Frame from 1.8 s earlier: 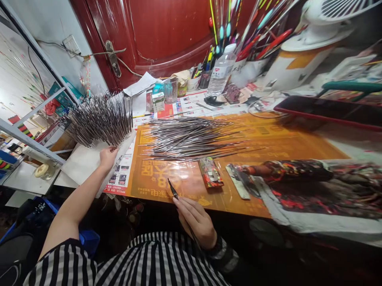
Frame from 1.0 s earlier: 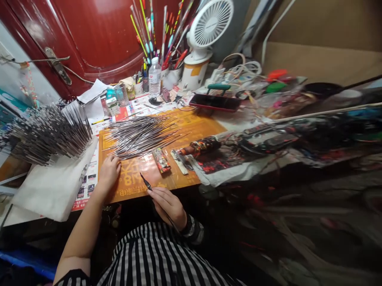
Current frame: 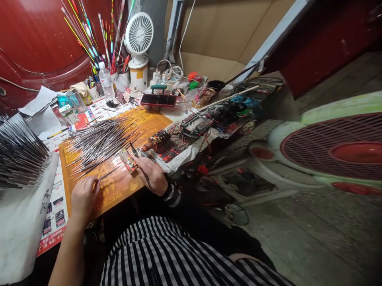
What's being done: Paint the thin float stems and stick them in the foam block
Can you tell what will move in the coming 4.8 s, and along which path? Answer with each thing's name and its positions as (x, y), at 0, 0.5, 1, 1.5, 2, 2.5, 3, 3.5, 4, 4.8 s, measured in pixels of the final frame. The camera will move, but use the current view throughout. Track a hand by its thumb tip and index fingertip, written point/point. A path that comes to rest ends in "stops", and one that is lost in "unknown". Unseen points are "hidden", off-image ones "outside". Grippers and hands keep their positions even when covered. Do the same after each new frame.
thin black paintbrush: (141, 167) (141, 164) (150, 190) (145, 193) (144, 193) (145, 191) (143, 194) (143, 193) (143, 191) (273, 148)
right hand: (139, 170)/(135, 158) (139, 168)/(134, 154) (143, 184)/(138, 176) (139, 189)/(133, 181) (139, 187)/(132, 180) (140, 187)/(133, 179) (139, 189)/(132, 181) (139, 188)/(131, 181) (140, 187)/(133, 178) (263, 139)/(244, 134)

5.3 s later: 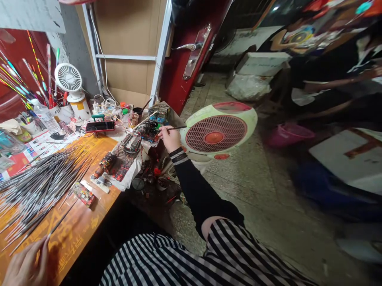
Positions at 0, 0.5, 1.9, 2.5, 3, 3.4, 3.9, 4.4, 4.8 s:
thin black paintbrush: (169, 129) (178, 131) (85, 267) (82, 266) (82, 266) (81, 267) (86, 269) (94, 280) (93, 278)
thin dark float stem: (62, 220) (63, 218) (68, 226) (67, 226) (68, 226) (67, 225) (67, 228) outside outside
right hand: (162, 126)/(159, 130) (170, 127)/(167, 130) (86, 265)/(69, 267) (85, 265)/(66, 266) (84, 264)/(65, 266) (84, 265)/(65, 266) (87, 266)/(69, 269) (87, 271)/(70, 279) (88, 269)/(71, 277)

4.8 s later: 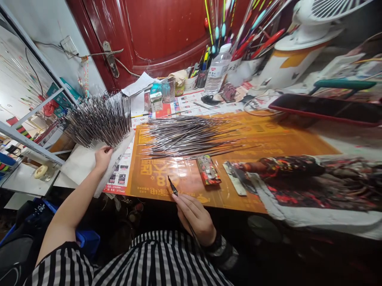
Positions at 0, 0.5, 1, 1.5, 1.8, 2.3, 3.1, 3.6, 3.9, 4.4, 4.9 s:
thin black paintbrush: (184, 214) (184, 212) (189, 210) (240, 213) (257, 212) (236, 177) (238, 174) (190, 202) (182, 199) stops
thin dark float stem: hidden hidden hidden (161, 155) (166, 157) (184, 162) (179, 162) (181, 166) stops
left hand: (112, 149)/(112, 149) (114, 150)/(114, 151) (146, 162)/(148, 160) (147, 158)/(148, 158) (154, 162)/(156, 160) (170, 165)/(172, 162) (161, 166)/(164, 163) (165, 168)/(166, 168) stops
right hand: (178, 205)/(175, 196) (179, 204)/(175, 196) (183, 205)/(180, 194) (229, 206)/(230, 192) (242, 197)/(245, 181) (228, 178)/(230, 160) (230, 177)/(238, 158) (187, 202)/(184, 189) (179, 199)/(176, 187) stops

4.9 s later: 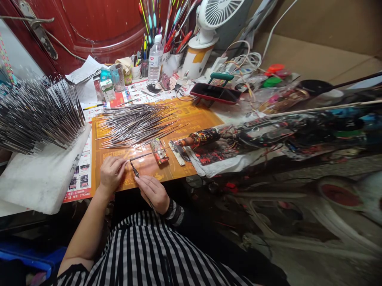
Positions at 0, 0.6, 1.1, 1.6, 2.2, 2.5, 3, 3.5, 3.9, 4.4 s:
thin black paintbrush: (143, 187) (143, 187) (153, 189) (171, 184) (170, 183) (170, 182) (170, 181) (173, 192) stops
thin dark float stem: (140, 156) (140, 156) (139, 156) (140, 154) (139, 155) (139, 155) (139, 155) (134, 156) (47, 152) (36, 140)
left hand: (125, 162)/(126, 162) (125, 163)/(126, 162) (125, 163)/(126, 162) (124, 161)/(126, 159) (125, 162)/(126, 159) (125, 161)/(127, 160) (124, 162)/(126, 159) (117, 164)/(118, 163) (55, 160)/(56, 161) (49, 151)/(50, 151)
right hand: (141, 188)/(136, 178) (141, 188)/(136, 179) (150, 188)/(145, 180) (164, 178)/(162, 169) (163, 177)/(162, 167) (164, 177)/(161, 166) (164, 176)/(162, 165) (164, 182)/(162, 175) (163, 183)/(163, 179) (164, 184)/(162, 179)

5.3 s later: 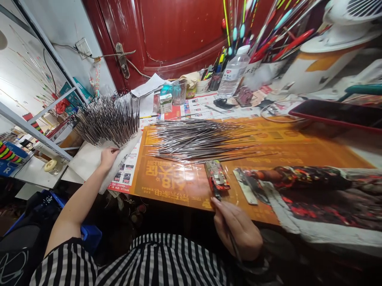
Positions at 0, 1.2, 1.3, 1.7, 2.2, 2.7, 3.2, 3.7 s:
thin black paintbrush: (226, 223) (226, 224) (225, 224) (227, 226) (238, 225) (282, 241) (254, 194) (244, 181)
thin dark float stem: hidden hidden hidden hidden hidden (171, 155) (193, 163) (189, 164)
left hand: (118, 151)/(119, 150) (116, 147)/(117, 147) (117, 148)/(118, 148) (117, 148)/(118, 149) (155, 160)/(158, 158) (152, 159)/(153, 159) (170, 167)/(173, 164) (165, 166)/(171, 162)
right hand: (214, 209)/(215, 201) (215, 209)/(215, 200) (215, 209)/(215, 200) (215, 210)/(216, 199) (226, 212)/(223, 198) (264, 221)/(265, 208) (243, 191)/(246, 174) (235, 181)/(243, 163)

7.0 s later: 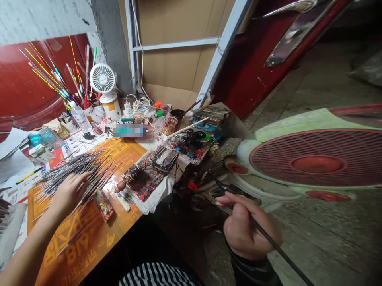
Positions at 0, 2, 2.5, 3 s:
left hand: (88, 183)/(91, 175) (113, 131)/(115, 135) (113, 129)/(113, 130) (115, 128)/(116, 130)

